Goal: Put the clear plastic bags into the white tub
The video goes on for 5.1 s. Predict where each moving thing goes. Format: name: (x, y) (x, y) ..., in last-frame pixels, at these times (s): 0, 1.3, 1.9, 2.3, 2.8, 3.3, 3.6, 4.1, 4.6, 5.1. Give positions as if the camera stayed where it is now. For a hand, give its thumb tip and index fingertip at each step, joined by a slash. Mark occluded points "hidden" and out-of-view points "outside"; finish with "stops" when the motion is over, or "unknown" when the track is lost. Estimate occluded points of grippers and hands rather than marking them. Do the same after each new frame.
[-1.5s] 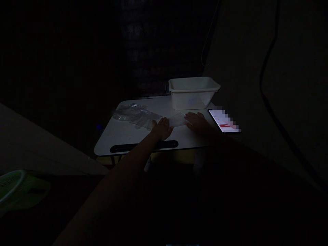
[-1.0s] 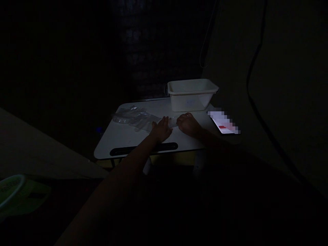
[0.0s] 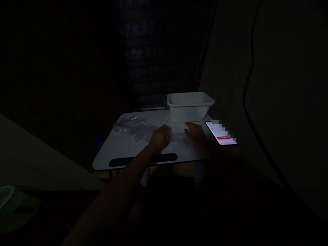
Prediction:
right hand: (185, 129)/(184, 123) (171, 136)/(170, 131) (185, 136)/(183, 131) (180, 131)/(181, 126) (176, 136)/(175, 130) (182, 135)/(182, 129) (189, 135)/(188, 130) (170, 138)/(169, 132) (183, 136)/(181, 130) (186, 133)/(186, 128)

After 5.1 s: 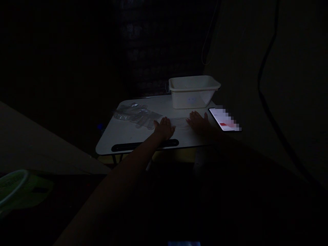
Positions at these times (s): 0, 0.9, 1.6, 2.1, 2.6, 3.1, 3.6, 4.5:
right hand: (188, 120)/(188, 115) (183, 123)/(181, 118) (186, 119)/(186, 116) (173, 123)/(173, 118) (183, 121)/(184, 115) (188, 118)/(188, 115) (172, 123)/(172, 118) (188, 121)/(188, 117)

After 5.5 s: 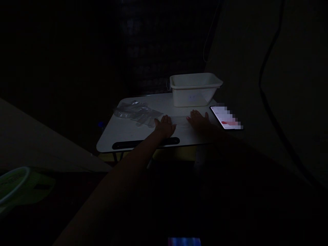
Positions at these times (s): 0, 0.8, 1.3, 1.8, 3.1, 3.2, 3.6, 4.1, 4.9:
right hand: (188, 119)/(188, 115) (177, 119)/(177, 114) (187, 120)/(187, 116) (182, 117)/(183, 112) (176, 120)/(176, 115) (174, 121)/(174, 116) (186, 120)/(185, 116) (185, 118)/(186, 113) (189, 120)/(189, 116)

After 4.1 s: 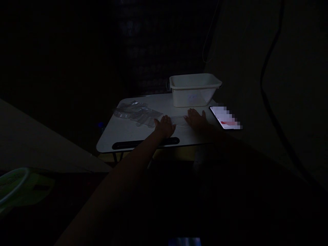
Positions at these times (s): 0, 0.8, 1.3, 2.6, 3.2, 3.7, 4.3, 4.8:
clear plastic bag: (179, 121) (181, 122) (176, 121) (179, 123) (175, 113) (175, 115) (175, 115) (176, 121)
right hand: (185, 118)/(185, 113) (188, 120)/(188, 116) (171, 121)/(172, 115) (181, 117)/(180, 118) (184, 106)/(176, 111) unknown

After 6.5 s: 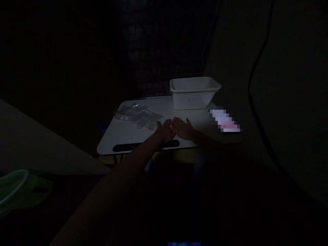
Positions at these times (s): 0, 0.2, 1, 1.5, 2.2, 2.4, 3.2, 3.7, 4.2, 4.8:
right hand: (171, 128)/(171, 123) (171, 127)/(171, 122) (168, 127)/(167, 122) (175, 126)/(174, 121) (178, 126)/(175, 121) (185, 125)/(179, 121) (172, 126)/(170, 121) stops

